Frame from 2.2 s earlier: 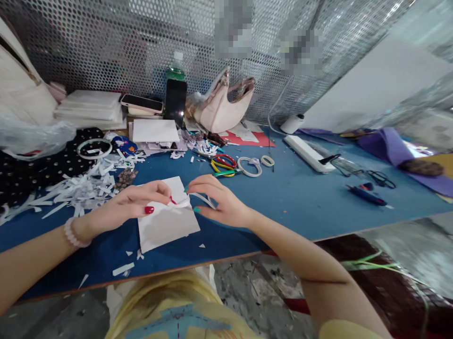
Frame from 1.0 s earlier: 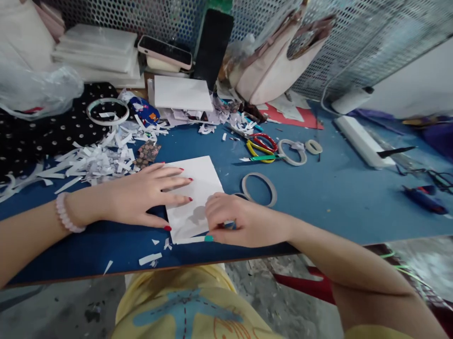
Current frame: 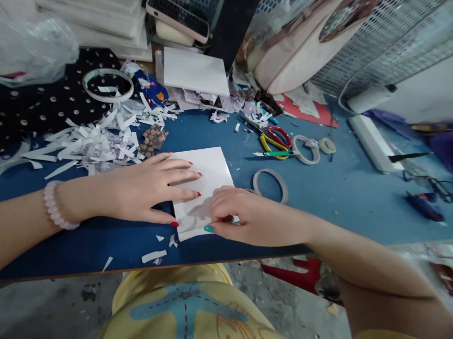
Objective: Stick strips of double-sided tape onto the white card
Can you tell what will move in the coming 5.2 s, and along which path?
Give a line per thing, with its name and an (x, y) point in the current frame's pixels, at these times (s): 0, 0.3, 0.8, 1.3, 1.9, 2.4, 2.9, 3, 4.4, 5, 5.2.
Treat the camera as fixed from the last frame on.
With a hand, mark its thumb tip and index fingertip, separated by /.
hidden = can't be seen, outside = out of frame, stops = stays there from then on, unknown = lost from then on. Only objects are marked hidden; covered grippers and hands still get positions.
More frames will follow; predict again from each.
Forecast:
left hand: (174, 219)/(197, 199) (174, 218)/(196, 201) (160, 228)/(181, 246) (159, 229)/(179, 244) (160, 230)/(175, 243) (161, 231)/(176, 243) (167, 238)/(194, 235) (167, 241)/(194, 236) (165, 243)/(186, 242) (168, 238)/(184, 239) (169, 237)/(188, 239)

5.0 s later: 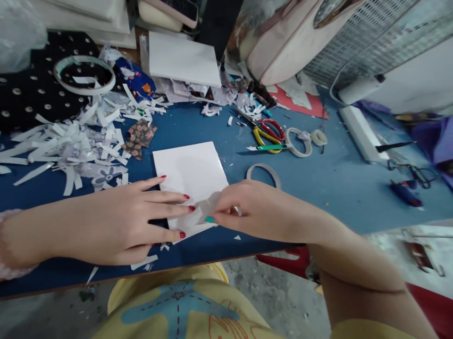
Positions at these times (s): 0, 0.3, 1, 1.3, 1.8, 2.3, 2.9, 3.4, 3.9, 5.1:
double-sided tape roll: (263, 180) (263, 180) (298, 187) (261, 188) (269, 193) (281, 200) (283, 211) (276, 209) stops
left hand: (158, 243)/(176, 242) (160, 242)/(180, 242) (159, 236)/(179, 239) (158, 219)/(186, 226) (163, 249)/(187, 240) (167, 249)/(186, 239) (168, 245)/(187, 240) (170, 246)/(185, 239) (171, 246)/(185, 239) (175, 244)/(186, 239)
right hand: (208, 214)/(222, 228) (235, 205)/(222, 210) (305, 178)/(297, 166) (253, 187)/(244, 181) (251, 184)/(249, 190) (288, 222)/(307, 241) (261, 193)/(277, 203) (240, 189)/(256, 191) (237, 186)/(251, 189) (238, 185)/(249, 188)

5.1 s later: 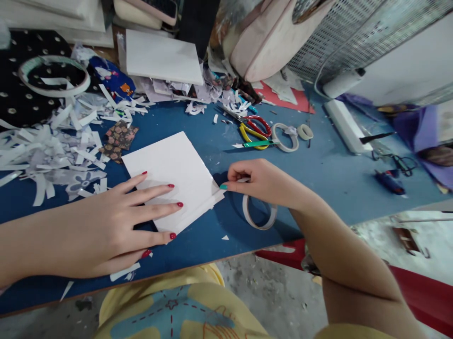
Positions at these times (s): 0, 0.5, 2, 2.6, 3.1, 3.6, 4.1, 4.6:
double-sided tape roll: (260, 207) (260, 207) (261, 213) (264, 211) (270, 213) (283, 218) (263, 204) (272, 199)
left hand: (155, 252)/(170, 244) (150, 247)/(169, 243) (141, 241)/(169, 243) (156, 243)/(182, 231) (174, 238)/(187, 238) (165, 242)/(190, 242) (162, 242)/(186, 235) (163, 240)/(177, 231)
right hand: (223, 185)/(235, 187) (223, 185)/(235, 188) (223, 180)/(229, 189) (218, 185)/(230, 186) (242, 185)/(230, 187) (279, 165)/(252, 164) (265, 187)/(255, 181) (271, 179)/(256, 182)

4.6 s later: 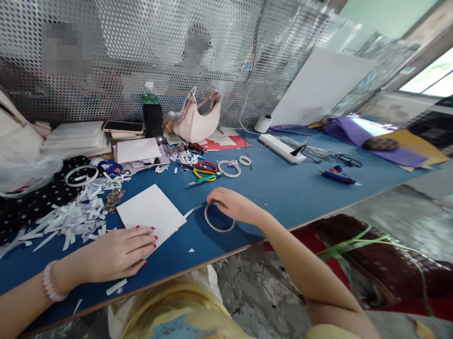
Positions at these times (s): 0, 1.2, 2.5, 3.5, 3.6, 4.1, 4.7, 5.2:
white card: (151, 216) (151, 207) (153, 197) (153, 197) (153, 197) (153, 197) (152, 199) (152, 188)
left hand: (143, 254)/(155, 249) (124, 203)/(129, 199) (155, 220)/(167, 210) (155, 219)/(167, 211) (155, 219)/(168, 211) (153, 219)/(167, 211) (145, 221)/(144, 184) (146, 209)/(143, 177)
right hand: (218, 202)/(209, 206) (190, 209)/(178, 208) (193, 194)/(190, 198) (195, 194)/(190, 197) (195, 194)/(190, 196) (197, 194)/(192, 196) (206, 179)/(199, 177) (184, 209)/(194, 215)

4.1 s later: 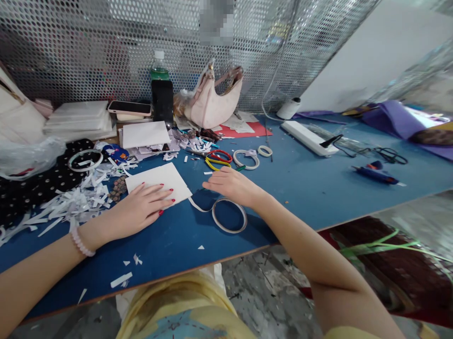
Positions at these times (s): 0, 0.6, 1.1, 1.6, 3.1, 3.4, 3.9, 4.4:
white card: (159, 187) (159, 189) (159, 177) (164, 176) (168, 200) (168, 196) stops
double-sided tape roll: (229, 216) (229, 216) (227, 216) (229, 209) (220, 211) (202, 209) hidden hidden
green craft knife: hidden (212, 169) (224, 175) stops
left hand: (160, 210)/(174, 202) (151, 212)/(150, 172) (152, 200)/(149, 165) (152, 200)/(154, 184) (137, 198)/(160, 192) (159, 210)/(162, 212) (165, 223)/(161, 231) (163, 225)/(157, 234)
right hand: (209, 186)/(202, 187) (218, 169)/(210, 167) (194, 203)/(205, 209) (210, 187)/(195, 195) (198, 204)/(203, 201) (186, 211)/(202, 204) (177, 217)/(194, 212) (190, 222)/(208, 219)

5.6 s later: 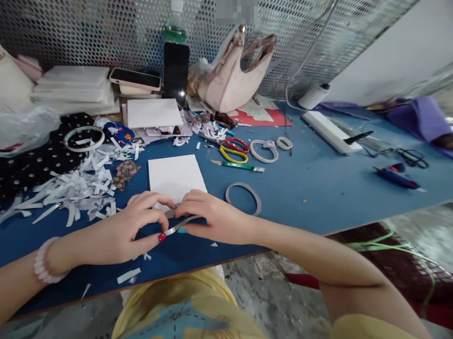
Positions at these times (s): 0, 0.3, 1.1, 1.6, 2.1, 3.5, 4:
white card: (177, 183) (177, 183) (180, 186) (182, 189) (179, 193) (174, 191) (174, 191)
left hand: (158, 233)/(163, 236) (157, 235)/(173, 239) (158, 206)/(166, 188) (163, 201)/(160, 171) (162, 209)/(154, 179) (170, 227)/(170, 241) (171, 227)/(173, 241)
right hand: (180, 227)/(176, 225) (185, 232)/(188, 239) (193, 228)/(207, 235) (189, 227)/(200, 233) (183, 230)/(189, 238) (196, 217)/(189, 220) (210, 214)/(202, 214)

